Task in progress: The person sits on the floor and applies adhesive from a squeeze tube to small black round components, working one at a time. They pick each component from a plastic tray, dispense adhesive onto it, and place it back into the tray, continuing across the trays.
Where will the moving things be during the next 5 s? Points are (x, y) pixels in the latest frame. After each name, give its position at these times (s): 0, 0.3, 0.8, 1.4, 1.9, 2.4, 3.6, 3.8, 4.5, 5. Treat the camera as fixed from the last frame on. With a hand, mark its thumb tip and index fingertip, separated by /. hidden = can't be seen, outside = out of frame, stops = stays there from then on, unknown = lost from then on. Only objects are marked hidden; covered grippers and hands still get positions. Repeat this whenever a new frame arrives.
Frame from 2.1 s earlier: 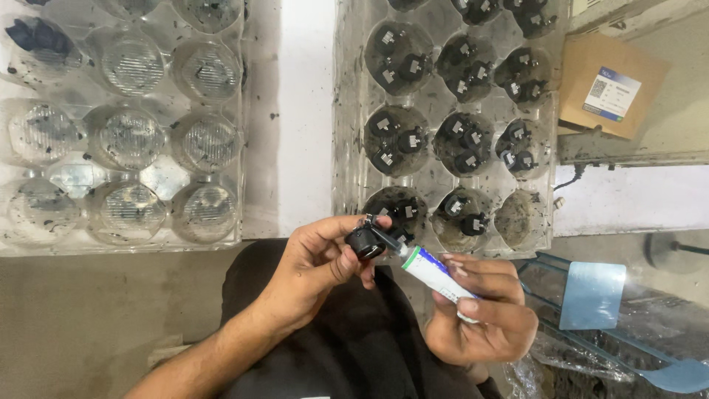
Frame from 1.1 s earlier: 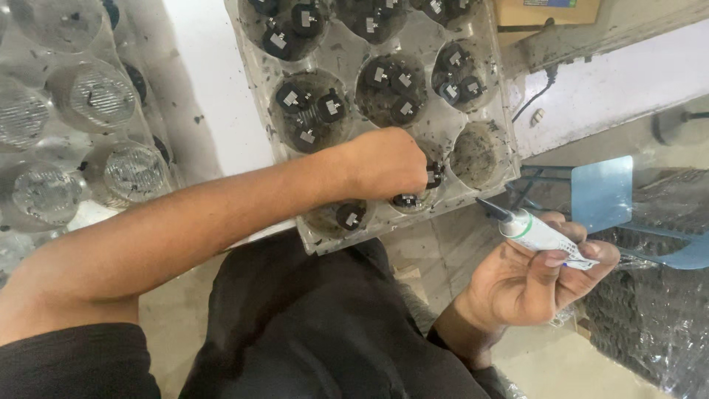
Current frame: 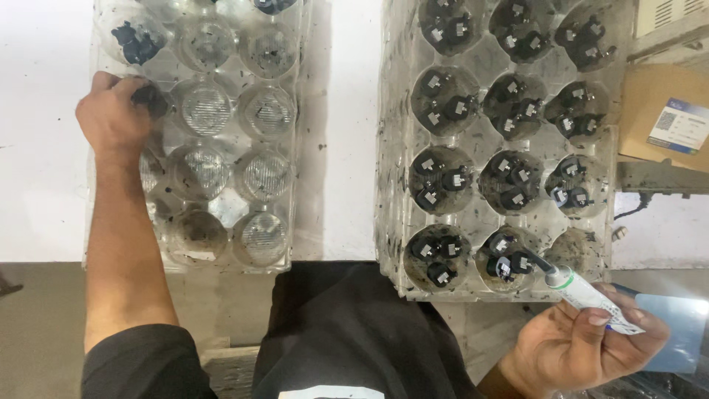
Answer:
white and blue adhesive tube: (584, 295) (580, 297) (669, 332) (664, 317) (676, 355) (661, 352) (675, 348) (690, 353) (682, 345) outside
small black round component: (147, 98) (158, 100) (285, 151) (532, 249) (601, 306) (598, 301) (602, 304) (614, 313) (619, 311) (549, 248)
left hand: (135, 105)/(146, 84) (164, 102)/(149, 90) (189, 116)/(175, 105) (524, 269)/(513, 243) (598, 317)/(606, 286) (593, 313)/(597, 277) (602, 319)/(594, 278) (610, 331)/(600, 291) (620, 326)/(610, 291) (529, 255)/(552, 236)
right hand: (604, 311)/(628, 312) (604, 312)/(623, 315) (690, 349)/outside (686, 335)/(700, 326) (679, 361)/outside (655, 356)/outside (673, 351)/outside (688, 353)/outside (680, 345)/outside outside

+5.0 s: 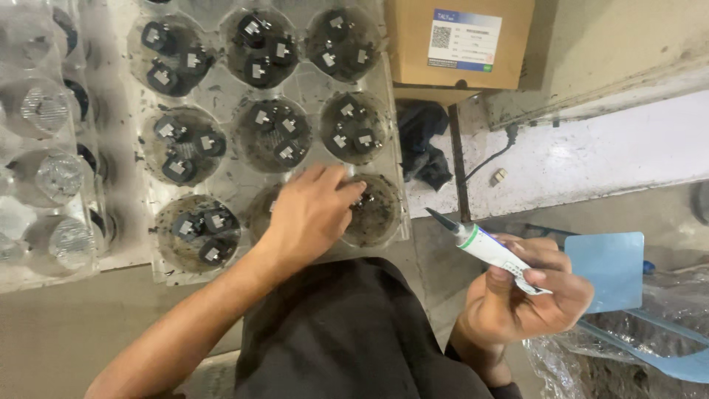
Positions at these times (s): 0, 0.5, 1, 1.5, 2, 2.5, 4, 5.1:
white and blue adhesive tube: (492, 250) (437, 220) (378, 226) (387, 218) (386, 290) (366, 316) (379, 314) (494, 324)
small black round component: hidden outside outside outside (203, 243) (242, 264) (293, 278) (376, 230)
left hand: (346, 211)/(361, 186) (61, 84)/(38, 59) outside outside (259, 260)/(245, 214) (285, 279)/(275, 229) (302, 297)/(312, 252) (360, 234)/(372, 224)
right hand: (501, 262)/(540, 273) (440, 230)/(472, 243) (383, 236)/(406, 246) (390, 229)/(414, 225) (388, 308)/(428, 305) (375, 317)/(401, 339) (386, 325)/(419, 343) (504, 333)/(541, 357)

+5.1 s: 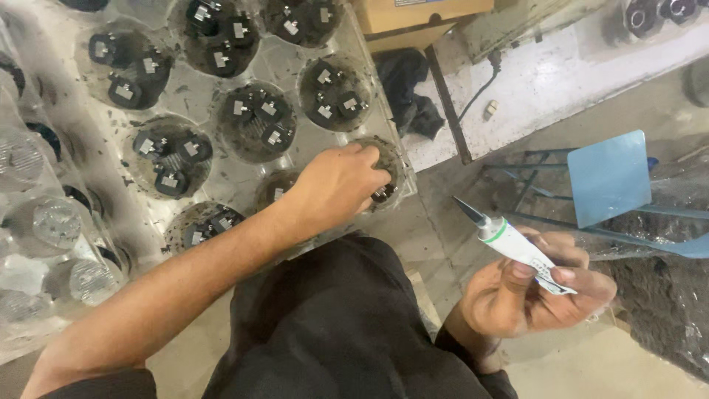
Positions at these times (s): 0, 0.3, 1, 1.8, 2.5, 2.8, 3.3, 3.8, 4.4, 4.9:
white and blue adhesive tube: (518, 248) (515, 239) (386, 199) (326, 221) (232, 278) (228, 286) (250, 285) (245, 293) (252, 289) (256, 286)
small black round component: hidden hidden hidden outside (115, 246) (135, 248) (161, 244) (189, 247) (195, 256) (194, 258)
left hand: (366, 200)/(376, 186) (371, 203)/(382, 168) outside outside (131, 259)/(92, 220) (152, 263)/(123, 217) (173, 265)/(151, 216) (198, 268)/(188, 216) (188, 280)/(203, 231) (180, 280)/(202, 239)
right hand: (530, 254)/(570, 267) (525, 250)/(556, 262) (391, 211)/(424, 208) (329, 228)/(355, 220) (237, 276)/(263, 287) (239, 285)/(252, 300) (260, 284)/(275, 301) (258, 293)/(267, 307) (252, 295)/(286, 302) (256, 289)/(290, 299)

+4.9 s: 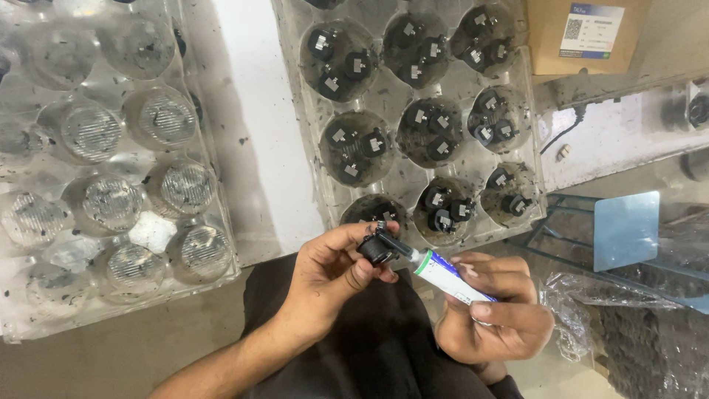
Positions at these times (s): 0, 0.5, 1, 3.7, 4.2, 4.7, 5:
white and blue adhesive tube: (451, 280) (467, 272) (619, 267) hidden hidden hidden (706, 198)
small black round component: (377, 246) (390, 239) (455, 225) hidden hidden hidden hidden
clear plastic tray: (100, 135) (100, 135) (100, 135) (185, 127) (387, 79) (397, 80) (366, 74)
left hand: (368, 264)/(380, 230) (386, 256)/(395, 222) (454, 238)/(453, 204) (174, 328)/(119, 338) (366, 276)/(339, 256) (423, 267)/(409, 268) (384, 243)/(373, 238)
right hand: (454, 283)/(490, 296) (476, 281)/(512, 293) (633, 271)/(660, 287) unknown

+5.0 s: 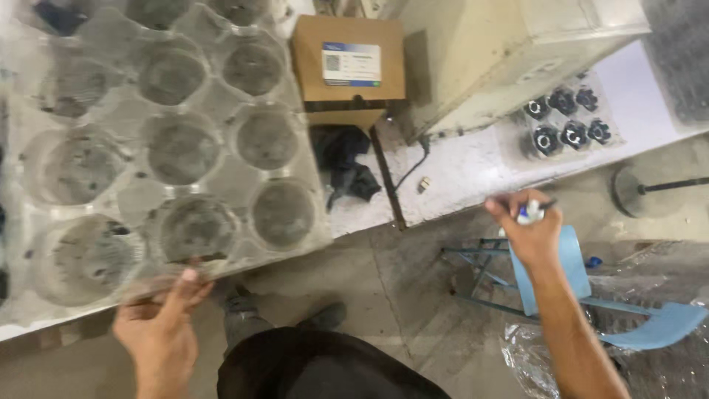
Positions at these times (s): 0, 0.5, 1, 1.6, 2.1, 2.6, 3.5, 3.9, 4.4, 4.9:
white and blue adhesive tube: (531, 212) (488, 309) (592, 246) (633, 137) (627, 124) (630, 164) (658, 208) (655, 206) (651, 203) (661, 197)
clear plastic tray: (172, 116) (260, 200) hidden hidden hidden hidden hidden hidden hidden hidden
black ring-shaped stator: (545, 140) (545, 140) (545, 140) (545, 140) (556, 160) (567, 181) (672, 189) (668, 184) (661, 178) (644, 180)
left hand: (191, 277)/(177, 272) (390, 275)/(387, 273) (523, 205)/(520, 196) (541, 179)/(523, 167) unknown
right hand: (489, 206)/(511, 215) (498, 299)/(493, 299) (593, 244)/(591, 236) (643, 140)/(633, 133) (635, 127)/(632, 123) (635, 168)/(641, 160) (652, 208)/(678, 209) (653, 206)/(674, 207) (648, 205)/(670, 205) (655, 198)/(679, 197)

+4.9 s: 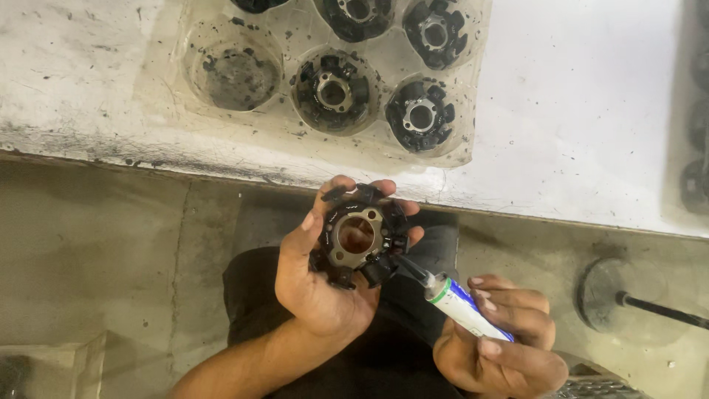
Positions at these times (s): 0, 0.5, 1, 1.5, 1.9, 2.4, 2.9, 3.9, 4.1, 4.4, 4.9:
white and blue adhesive tube: (465, 309) (455, 305) (456, 298) (466, 267) (473, 257) (478, 239) (465, 280) (458, 300) (459, 302) (461, 302) (466, 292)
black ring-shaped stator: (357, 235) (364, 232) (355, 221) (238, 70) (231, 63) stops
black ring-shaped stator: outside outside outside outside outside (335, 163) (395, 213) (412, 222) (410, 224) (390, 224) (388, 223)
left hand: (309, 215)/(352, 181) (316, 205)/(362, 187) (289, 195)/(347, 177) (215, 34)/(227, 26) outside (274, 176)/(309, 106) (369, 226)/(392, 175) (398, 231)/(421, 190) (392, 233)/(416, 192) (339, 199)/(385, 170) (341, 196)/(383, 173)
right hand: (457, 305)/(499, 333) (454, 305)/(484, 327) (455, 300)/(491, 318) (471, 275)/(494, 283) (481, 266)/(501, 264) (483, 255)/(504, 249) (462, 284)/(493, 298) (453, 305)/(475, 323) (455, 308)/(476, 326) (453, 302)/(484, 324) (462, 288)/(494, 319)

